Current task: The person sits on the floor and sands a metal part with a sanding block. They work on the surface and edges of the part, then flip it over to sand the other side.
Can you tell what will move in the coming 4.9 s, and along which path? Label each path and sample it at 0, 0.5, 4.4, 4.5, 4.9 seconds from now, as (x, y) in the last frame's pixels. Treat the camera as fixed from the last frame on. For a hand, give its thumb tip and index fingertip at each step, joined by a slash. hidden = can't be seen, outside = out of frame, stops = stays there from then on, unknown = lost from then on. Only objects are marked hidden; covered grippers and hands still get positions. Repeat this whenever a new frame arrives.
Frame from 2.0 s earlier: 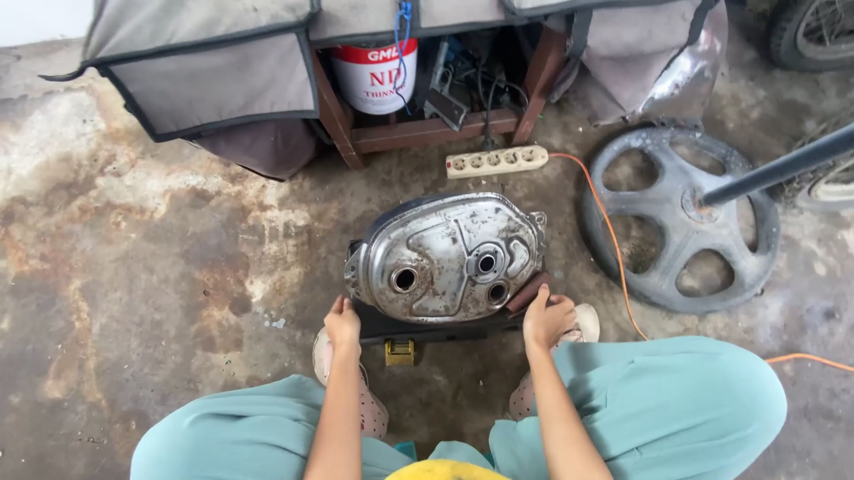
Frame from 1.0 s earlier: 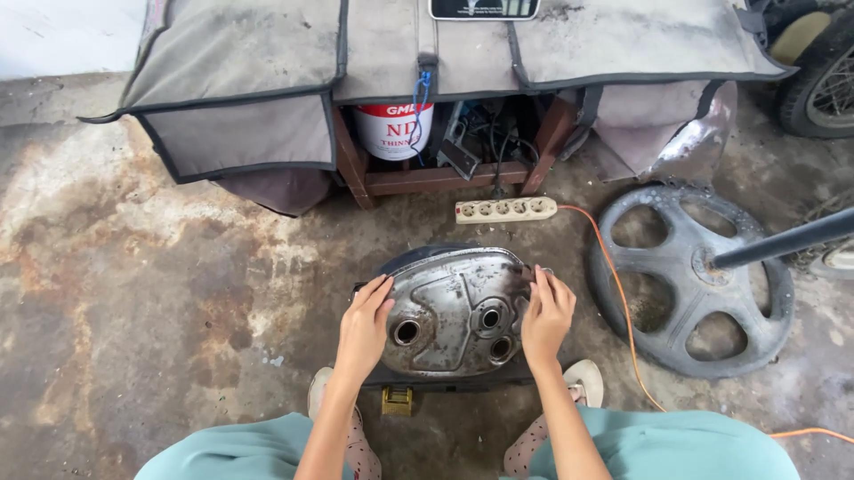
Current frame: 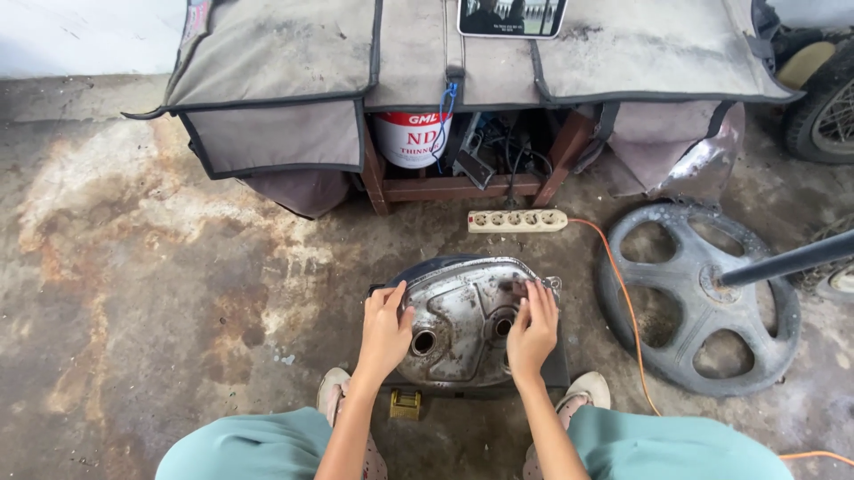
brown sanding block: (520, 292) (477, 271) (466, 286) (468, 287) (477, 292)
left hand: (413, 309)/(403, 282) (402, 290)/(410, 284) unknown
right hand: (525, 298)/(528, 279) (477, 278)/(476, 260) (466, 295)/(461, 279) (464, 304)/(462, 279) (478, 304)/(476, 287)

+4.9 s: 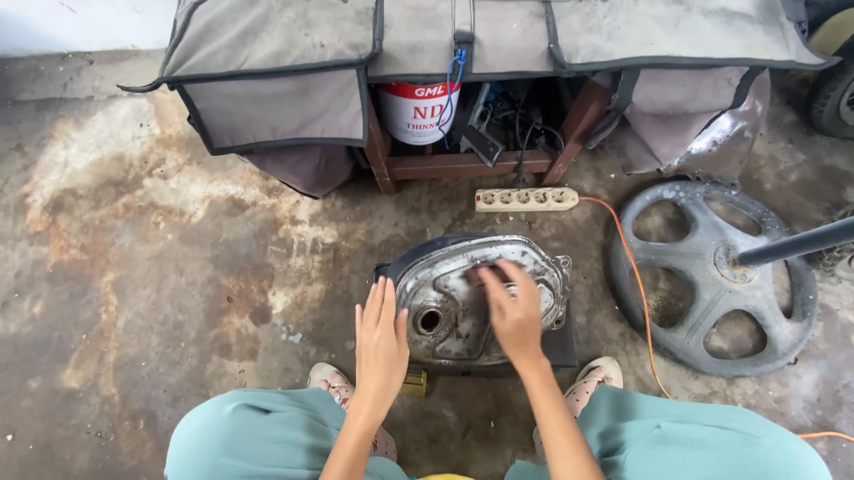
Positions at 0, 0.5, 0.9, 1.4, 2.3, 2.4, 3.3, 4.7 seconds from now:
left hand: (408, 313)/(393, 283) (400, 322)/(395, 298) (677, 356)/(674, 361) (785, 366)/(771, 367) (725, 438)/(697, 427) (705, 439)/(676, 427) (392, 317)/(390, 292) (408, 313)/(405, 297)
right hand: (485, 287)/(483, 270) (470, 290)/(461, 275) (491, 286)/(490, 264) (495, 281)/(494, 260) (493, 279)/(490, 259) (489, 280)/(486, 260) (486, 289)/(482, 273) (505, 278)/(490, 264)

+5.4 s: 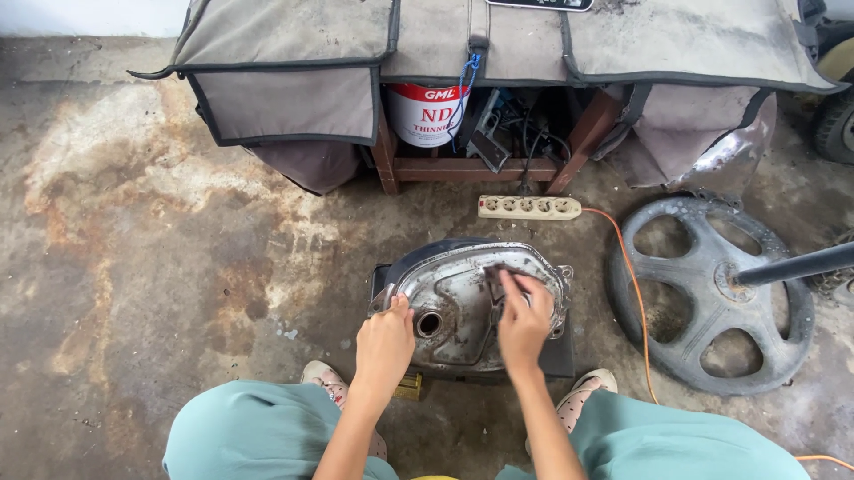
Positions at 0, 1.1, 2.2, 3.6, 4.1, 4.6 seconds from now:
brown sanding block: (503, 275) (502, 272) (445, 279) (524, 268) (512, 272) (491, 273)
right hand: (508, 289)/(498, 274) (507, 286)/(497, 269) (444, 288)/(423, 277) (521, 280)/(510, 263) (512, 287)/(502, 265) (492, 284)/(483, 268)

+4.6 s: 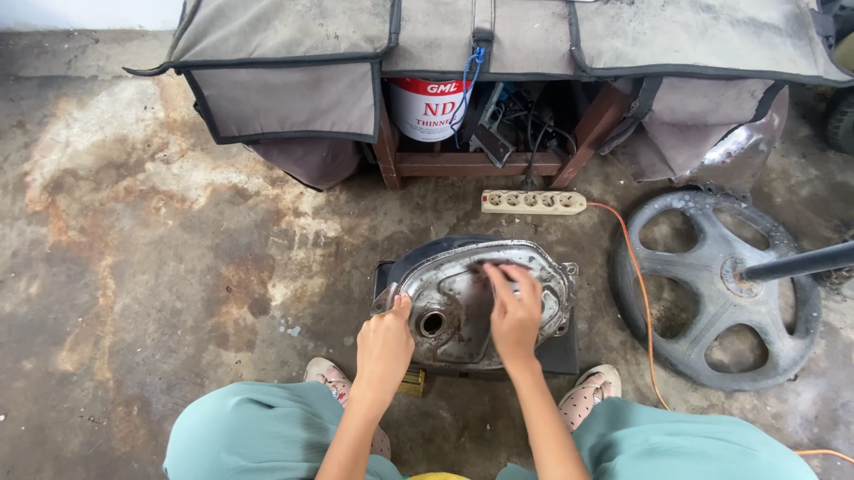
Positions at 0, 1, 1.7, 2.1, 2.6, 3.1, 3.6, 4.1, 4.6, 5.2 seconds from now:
brown sanding block: (492, 272) (458, 285) (461, 283) (476, 281) (495, 275) (519, 266) (497, 268) (472, 280) (457, 284) (458, 288)
right hand: (494, 283)/(484, 267) (459, 300)/(440, 285) (460, 295)/(442, 284) (476, 293)/(463, 276) (493, 283)/(479, 269) (519, 278)/(507, 262) (499, 283)/(483, 270) (474, 293)/(456, 283) (458, 299)/(437, 287) (459, 305)/(438, 293)

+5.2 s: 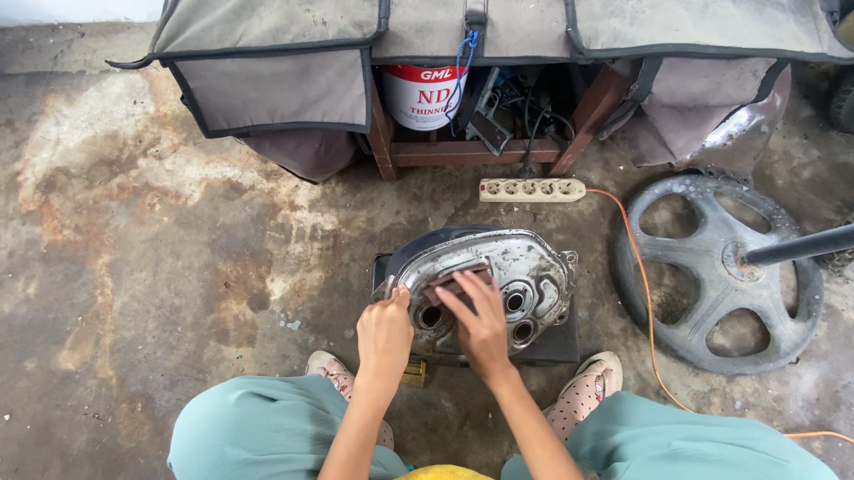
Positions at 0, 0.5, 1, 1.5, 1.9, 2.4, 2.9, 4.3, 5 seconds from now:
brown sanding block: (459, 280) (468, 275) (492, 268) (513, 261) (477, 270) (460, 276) (448, 282) (510, 267) (507, 268)
right hand: (460, 297)/(439, 286) (474, 287)/(455, 273) (490, 278)/(475, 266) (515, 273)/(501, 257) (479, 279)/(462, 264) (461, 287)/(441, 277) (454, 297)/(431, 285) (514, 277)/(502, 263) (512, 277)/(503, 263)

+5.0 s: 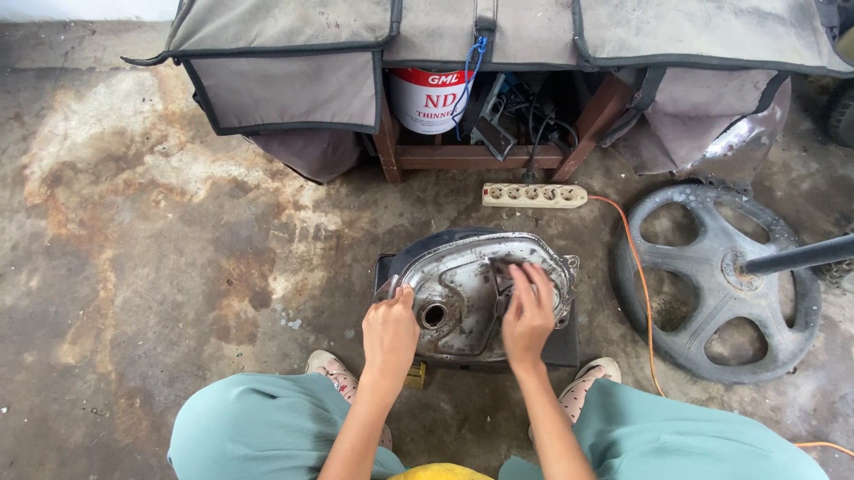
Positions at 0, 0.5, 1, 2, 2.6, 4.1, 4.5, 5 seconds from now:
brown sanding block: (511, 271) (530, 270) (531, 272) (488, 286) (521, 273) (488, 266) (494, 268) (518, 268)
right hand: (516, 280)/(507, 265) (526, 281)/(516, 264) (528, 281)/(518, 266) (491, 295)/(477, 285) (522, 280)/(515, 268) (497, 277)/(483, 261) (501, 277)/(488, 263) (519, 280)/(509, 260)

